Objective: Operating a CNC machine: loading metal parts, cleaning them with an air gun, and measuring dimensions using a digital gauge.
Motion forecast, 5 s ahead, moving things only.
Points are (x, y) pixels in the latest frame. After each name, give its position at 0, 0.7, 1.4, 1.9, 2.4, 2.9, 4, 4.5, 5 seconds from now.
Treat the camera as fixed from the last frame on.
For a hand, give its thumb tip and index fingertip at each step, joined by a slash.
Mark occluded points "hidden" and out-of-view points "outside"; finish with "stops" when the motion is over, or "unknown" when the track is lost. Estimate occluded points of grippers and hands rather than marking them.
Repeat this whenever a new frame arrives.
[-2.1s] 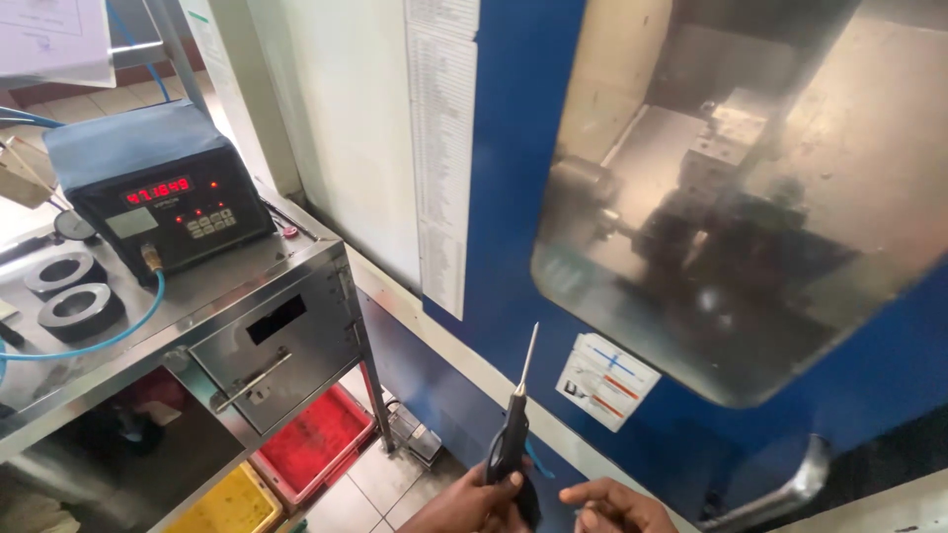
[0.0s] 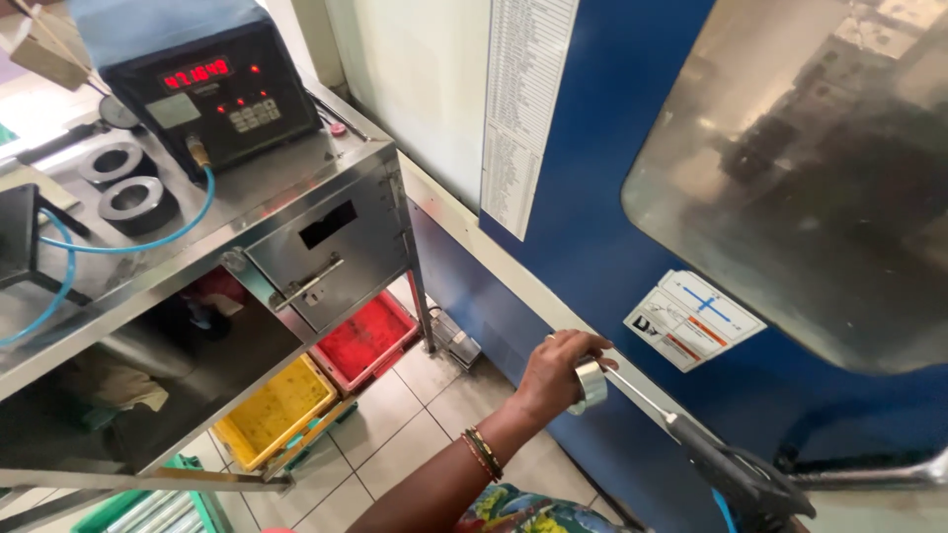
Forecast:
black air gun: hidden hidden (683, 490) (648, 507) (676, 518) (656, 509) hidden (665, 511) (643, 497)
machined metal ring: (588, 385) (514, 369) (521, 374) (524, 377) (524, 378) (526, 384) (515, 370) (503, 371) (509, 356)
left hand: (609, 368)/(605, 347) (541, 335)/(575, 331) (565, 351)/(575, 349) (563, 349)/(577, 355) (563, 353)/(571, 352) (567, 358)/(570, 358) (516, 356)/(524, 343) (537, 339)/(548, 336) (511, 361)/(506, 346)

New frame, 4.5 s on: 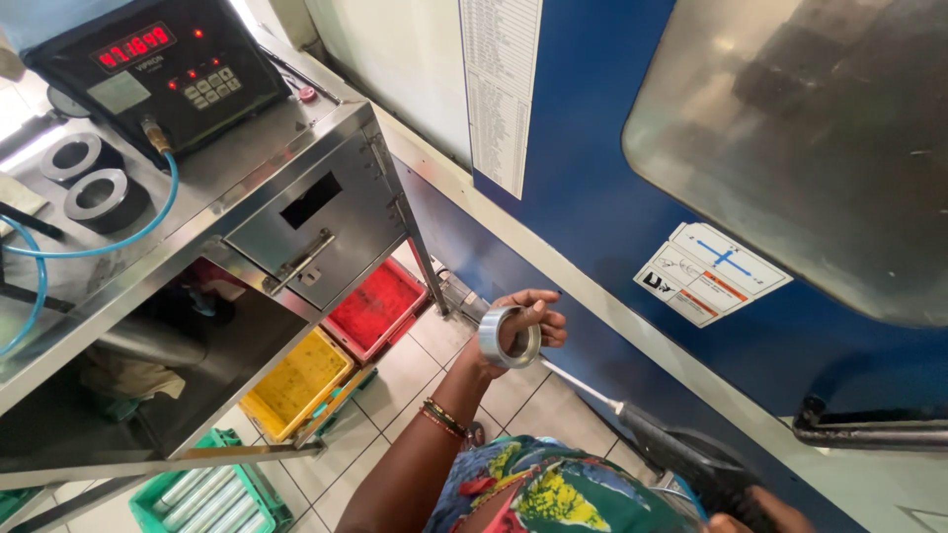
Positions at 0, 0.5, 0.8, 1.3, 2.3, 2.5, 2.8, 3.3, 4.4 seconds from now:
black air gun: (681, 456) (659, 449) (644, 444) (644, 445) (644, 443) (649, 446) (658, 440) (657, 436) (668, 439)
machined metal ring: (510, 336) (515, 319) (524, 324) (526, 317) (524, 308) (522, 309) (535, 314) (536, 312) (523, 304)
left hand: (543, 301)/(554, 297) (518, 324)/(512, 309) (534, 337)/(529, 320) (531, 317)/(528, 304) (531, 305)/(528, 295) (529, 307)/(526, 294) (545, 322)/(539, 308) (547, 320)/(540, 304) (528, 307)/(530, 290)
right hand: (713, 506)/(722, 481) (662, 486)/(679, 459) (649, 480)/(667, 444) (655, 487)/(677, 446) (647, 478)/(664, 444) (658, 488)/(676, 448) (686, 487)/(697, 445) (669, 484)/(685, 441) (669, 471)/(694, 442)

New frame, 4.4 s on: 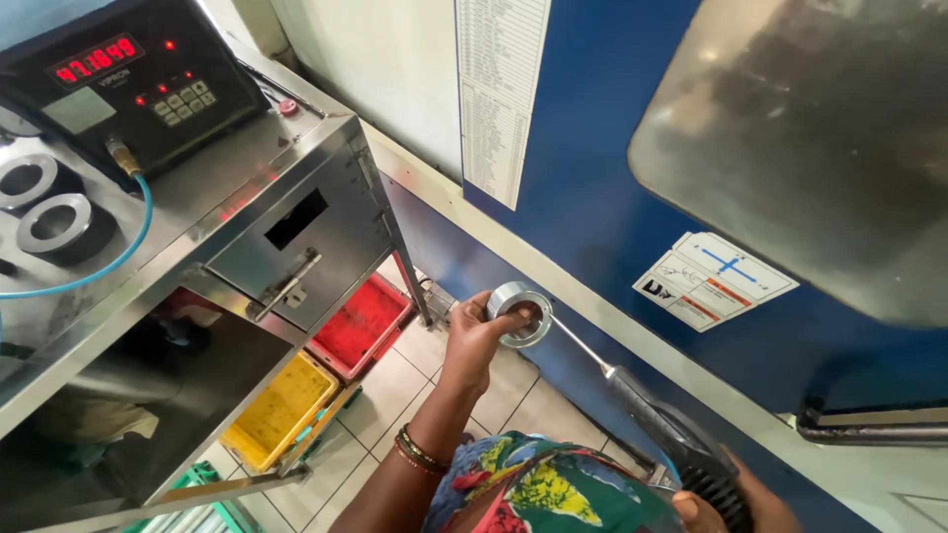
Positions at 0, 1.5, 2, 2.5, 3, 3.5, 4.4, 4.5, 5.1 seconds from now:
machined metal ring: (518, 314) (418, 467) outside outside outside outside outside outside outside
left hand: (524, 316)/(525, 299) (430, 480)/(426, 460) outside outside outside outside outside outside outside

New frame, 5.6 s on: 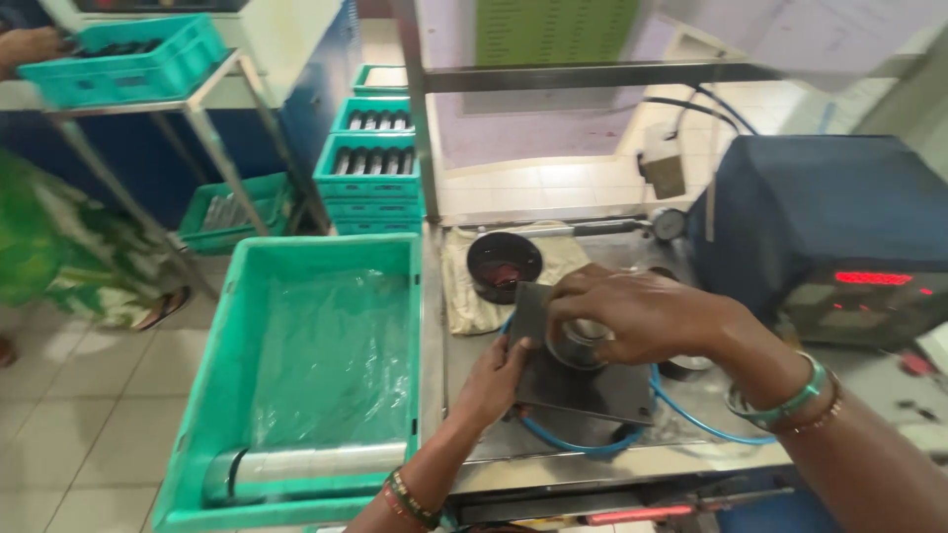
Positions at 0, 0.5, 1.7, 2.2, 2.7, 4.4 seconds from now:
machined metal ring: (579, 336) (585, 329) (466, 318) (424, 413) hidden hidden
left hand: (529, 339)/(527, 341) (527, 340)/(533, 348) (465, 343)/(477, 326) (420, 381)/(431, 394) (478, 392)/(472, 364) outside
right hand: (590, 364)/(554, 322) (593, 377)/(560, 294) (492, 383)/(488, 289) unknown

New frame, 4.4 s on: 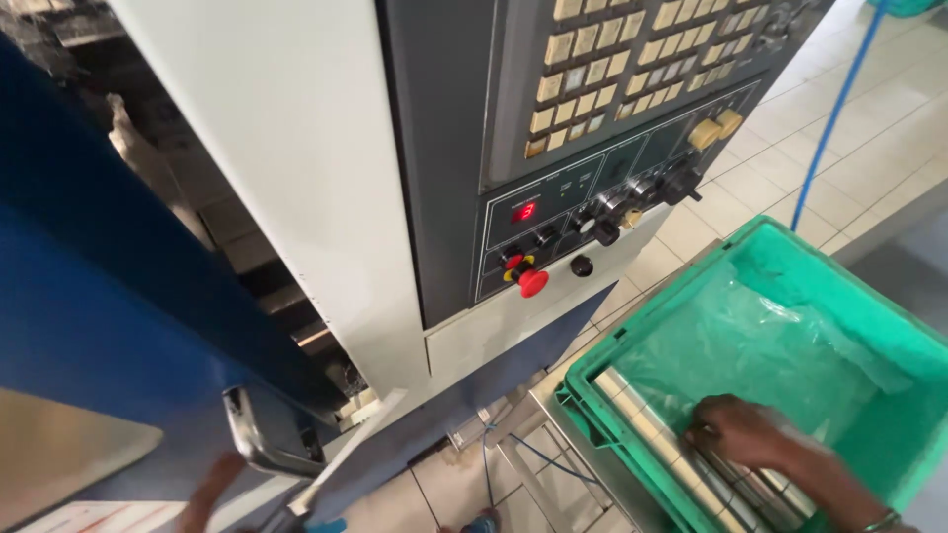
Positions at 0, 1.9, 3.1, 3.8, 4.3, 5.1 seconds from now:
blue sliding machine door with window: (126, 355) outside hidden hidden hidden hidden
left hand: (263, 520)/(255, 485) outside outside outside outside outside
right hand: (691, 431)/(703, 423) (479, 359)/(465, 322) outside outside outside outside

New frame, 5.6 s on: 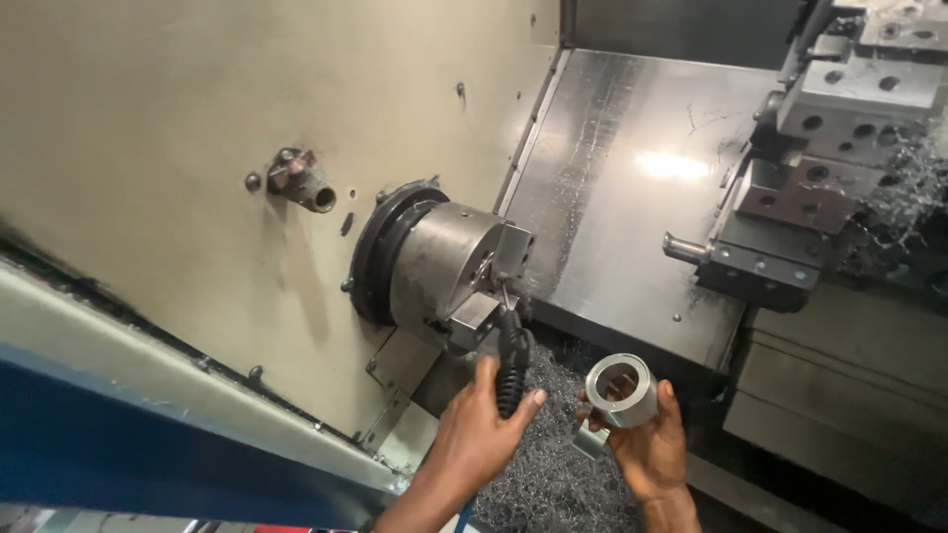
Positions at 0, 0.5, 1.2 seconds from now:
black air gun: (511, 360) (506, 401) (531, 470)
thick metal ring blank: (622, 389) (637, 391) (571, 312)
machined metal ring: (592, 438) (608, 437) (541, 355)
left hand: (540, 393)/(503, 377) (531, 439)/(510, 418) (523, 512)/(505, 496)
right hand: (671, 381)/(607, 374) (684, 383)/(622, 374) (610, 306)/(560, 302)

